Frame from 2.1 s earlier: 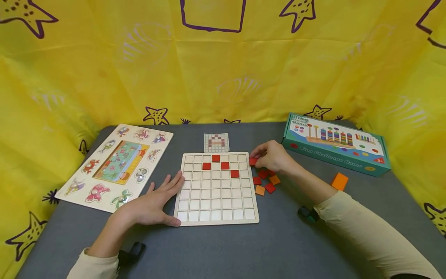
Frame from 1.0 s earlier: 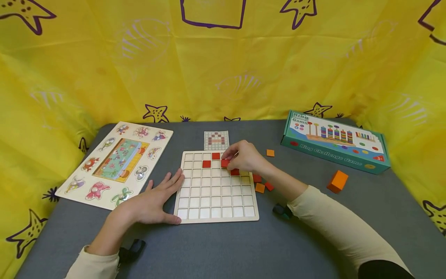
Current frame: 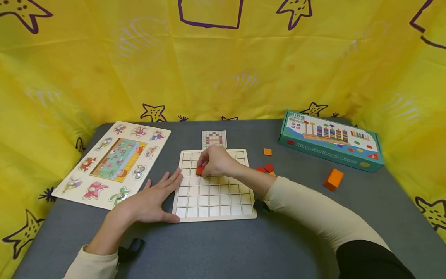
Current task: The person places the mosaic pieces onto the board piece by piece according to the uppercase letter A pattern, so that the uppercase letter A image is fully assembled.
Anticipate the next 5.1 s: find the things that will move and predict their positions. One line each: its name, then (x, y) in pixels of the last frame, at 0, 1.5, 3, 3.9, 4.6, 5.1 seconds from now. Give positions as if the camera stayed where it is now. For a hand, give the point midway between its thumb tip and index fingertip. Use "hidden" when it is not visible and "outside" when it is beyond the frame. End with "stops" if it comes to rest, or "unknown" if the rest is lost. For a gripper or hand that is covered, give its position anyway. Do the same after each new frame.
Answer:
right hand: (198, 173) (192, 174) (227, 164) (259, 158) (265, 162) (268, 165)

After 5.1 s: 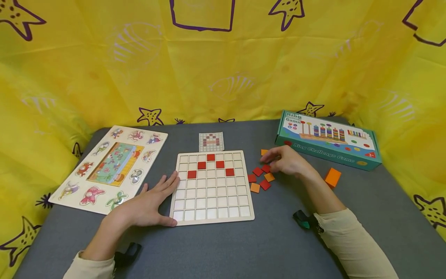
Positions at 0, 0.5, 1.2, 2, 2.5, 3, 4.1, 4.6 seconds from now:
red square mosaic tile: (266, 168) (266, 168) (266, 168) (265, 166) (260, 168) (248, 173) (232, 179) (230, 180)
right hand: (265, 166) (266, 169) (265, 169) (265, 167) (259, 170) (247, 175) (230, 182) (228, 183)

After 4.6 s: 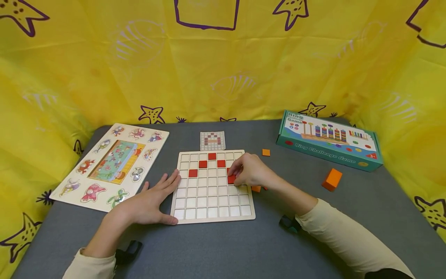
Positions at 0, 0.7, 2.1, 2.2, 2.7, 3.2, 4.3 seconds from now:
red square mosaic tile: (258, 171) (258, 171) (258, 171) (258, 171) (259, 170) (259, 169) (246, 167)
right hand: (230, 183) (230, 183) (255, 170) (255, 171) (257, 173) (258, 171) (243, 169)

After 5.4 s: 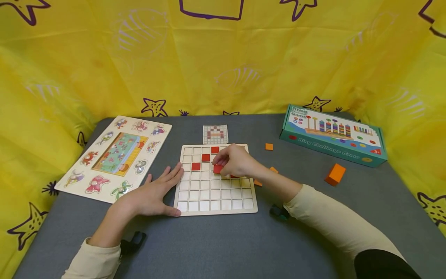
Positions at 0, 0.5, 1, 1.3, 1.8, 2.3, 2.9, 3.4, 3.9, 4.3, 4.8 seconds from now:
red square mosaic tile: (218, 168) (205, 173) (199, 175) stops
right hand: (216, 172) (204, 175) (198, 176) (195, 177) (194, 177) (195, 177) (205, 171) (225, 168) (248, 170) (256, 172) (255, 173)

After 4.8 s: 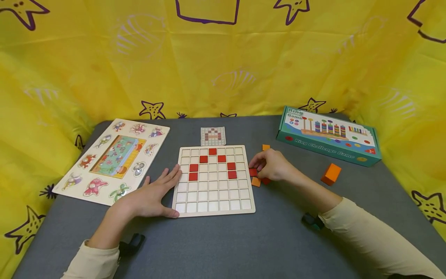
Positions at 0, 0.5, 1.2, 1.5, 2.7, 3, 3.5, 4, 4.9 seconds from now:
red square mosaic tile: (253, 172) (253, 172) (248, 172) (241, 179) (233, 183) stops
right hand: (253, 173) (253, 172) (247, 174) (241, 181) (233, 186) (232, 187) (233, 187) (234, 184) (256, 178)

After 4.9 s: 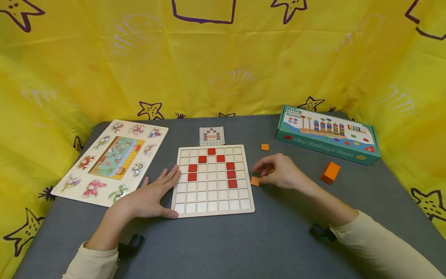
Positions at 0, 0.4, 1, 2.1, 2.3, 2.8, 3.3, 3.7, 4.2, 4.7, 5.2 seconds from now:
red square mosaic tile: (264, 175) (265, 178) (265, 179) (266, 182) (267, 181) (261, 179) (250, 178) (235, 180) (219, 183) (204, 186) (196, 185)
right hand: (255, 178) (262, 179) (264, 180) (265, 183) (264, 183) (259, 181) (246, 181) (232, 183) (215, 186) (201, 189) (194, 188)

